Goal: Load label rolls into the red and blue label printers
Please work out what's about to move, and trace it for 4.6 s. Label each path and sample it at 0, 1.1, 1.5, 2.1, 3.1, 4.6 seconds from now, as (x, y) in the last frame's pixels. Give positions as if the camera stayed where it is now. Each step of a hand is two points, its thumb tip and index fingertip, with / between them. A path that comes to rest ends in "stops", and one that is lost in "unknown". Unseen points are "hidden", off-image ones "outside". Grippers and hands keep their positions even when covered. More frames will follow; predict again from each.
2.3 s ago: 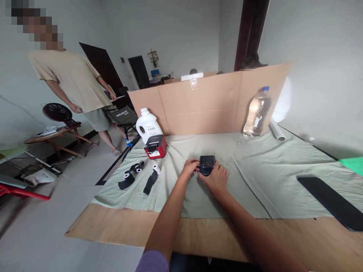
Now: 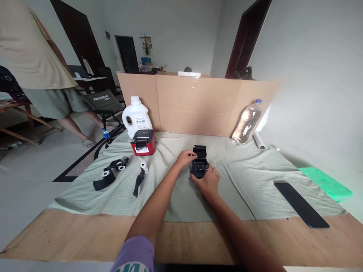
black label roll with white core: (142, 172) (140, 177) (139, 180) (152, 157) (198, 160) (201, 168)
left hand: (197, 157)/(197, 157) (159, 168)/(163, 162) (157, 161)/(154, 150) (157, 161)/(156, 151) (201, 163)/(195, 151) (202, 185)/(202, 174)
right hand: (194, 174)/(208, 164) (194, 173)/(208, 164) (193, 174)/(209, 164) (192, 166)/(196, 158) (199, 158)/(199, 160) (204, 160)/(200, 158)

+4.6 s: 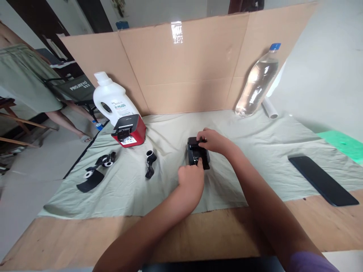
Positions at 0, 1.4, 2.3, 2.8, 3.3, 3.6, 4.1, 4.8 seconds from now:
dark blue label printer: (198, 153) (239, 124) (245, 123) stops
red label printer with black lid: (130, 131) (130, 131) (132, 130) (136, 129) (162, 120) (195, 138) (199, 148) (201, 148)
left hand: (201, 174)/(200, 160) (238, 136)/(238, 118) (120, 128)/(111, 123) (111, 133)/(117, 131) (140, 125)/(144, 120) (178, 145)/(179, 134) (186, 158)/(185, 147) (183, 151)/(185, 156)
right hand: (201, 144)/(197, 142) (252, 114)/(244, 115) (177, 133)/(176, 127) (127, 141)/(132, 125) (157, 133)/(163, 110) (192, 153)/(199, 127) (200, 164)/(212, 140) (202, 164)/(211, 145)

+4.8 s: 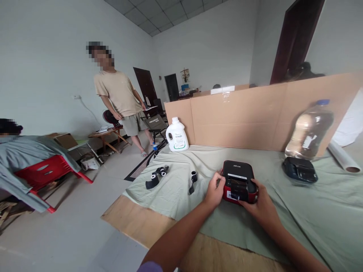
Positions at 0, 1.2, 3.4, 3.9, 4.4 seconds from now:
thin black label roll: (193, 178) (193, 178) hidden (228, 170) (236, 181)
left hand: (223, 178)/(224, 183) (223, 178)/(226, 176) (221, 179)/(226, 174) (220, 178)/(223, 172) (230, 188)/(234, 183)
right hand: (241, 197)/(251, 180) (248, 171)/(242, 167) unknown

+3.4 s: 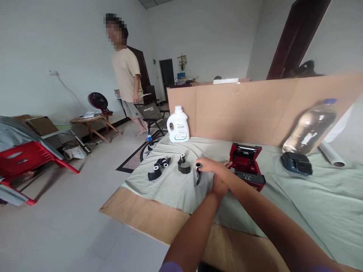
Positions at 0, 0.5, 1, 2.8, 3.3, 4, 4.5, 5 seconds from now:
thin black label roll: hidden (235, 163) (240, 173) hidden hidden hidden hidden hidden
left hand: (230, 171)/(234, 167) (229, 170)/(232, 165) (241, 180)/(244, 175) (233, 174)/(236, 167) (231, 172)/(235, 168) (229, 165)/(231, 160) (234, 166)/(228, 153) (234, 166)/(231, 154)

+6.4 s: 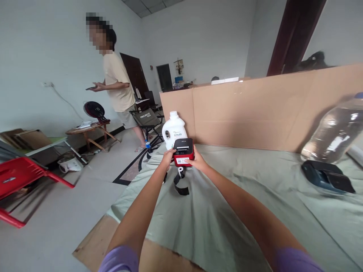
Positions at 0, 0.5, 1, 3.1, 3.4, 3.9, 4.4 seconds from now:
dark blue label printer: (326, 178) (326, 178) (326, 178) hidden (253, 192) (252, 198) (253, 198)
black label roll with curled tail: (181, 179) (181, 179) (182, 184) (182, 192) stops
left hand: (177, 150)/(177, 147) (173, 158)/(169, 152) (183, 173)/(183, 166) (271, 241)/(264, 216) (236, 203)/(236, 187) (233, 205)/(238, 188) (231, 206)/(236, 189)
right hand: (184, 161)/(189, 142) (234, 177)/(233, 168) unknown

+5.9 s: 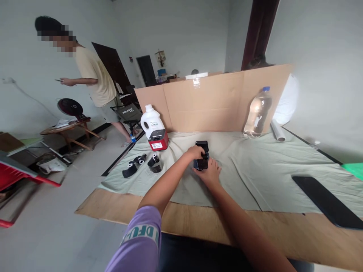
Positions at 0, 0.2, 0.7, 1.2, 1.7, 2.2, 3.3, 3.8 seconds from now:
black label roll with white core: (202, 155) (203, 155) (169, 147) (169, 154) stops
black label roll with curled tail: (155, 162) (155, 162) (155, 162) (155, 167) (161, 157) (194, 153) (198, 161) hidden
left hand: (201, 160)/(205, 156) (201, 160)/(204, 157) (170, 150)/(167, 149) (163, 156)/(158, 152) (167, 156)/(165, 149) (198, 163)/(196, 151) (200, 166)/(198, 163) (199, 169)/(198, 168)
right hand: (195, 167)/(207, 160) (195, 168)/(207, 159) (195, 168)/(208, 158) (195, 168)/(208, 159) (194, 160)/(203, 150) (199, 154)/(193, 149) (204, 148)/(201, 144) (203, 157)/(201, 151)

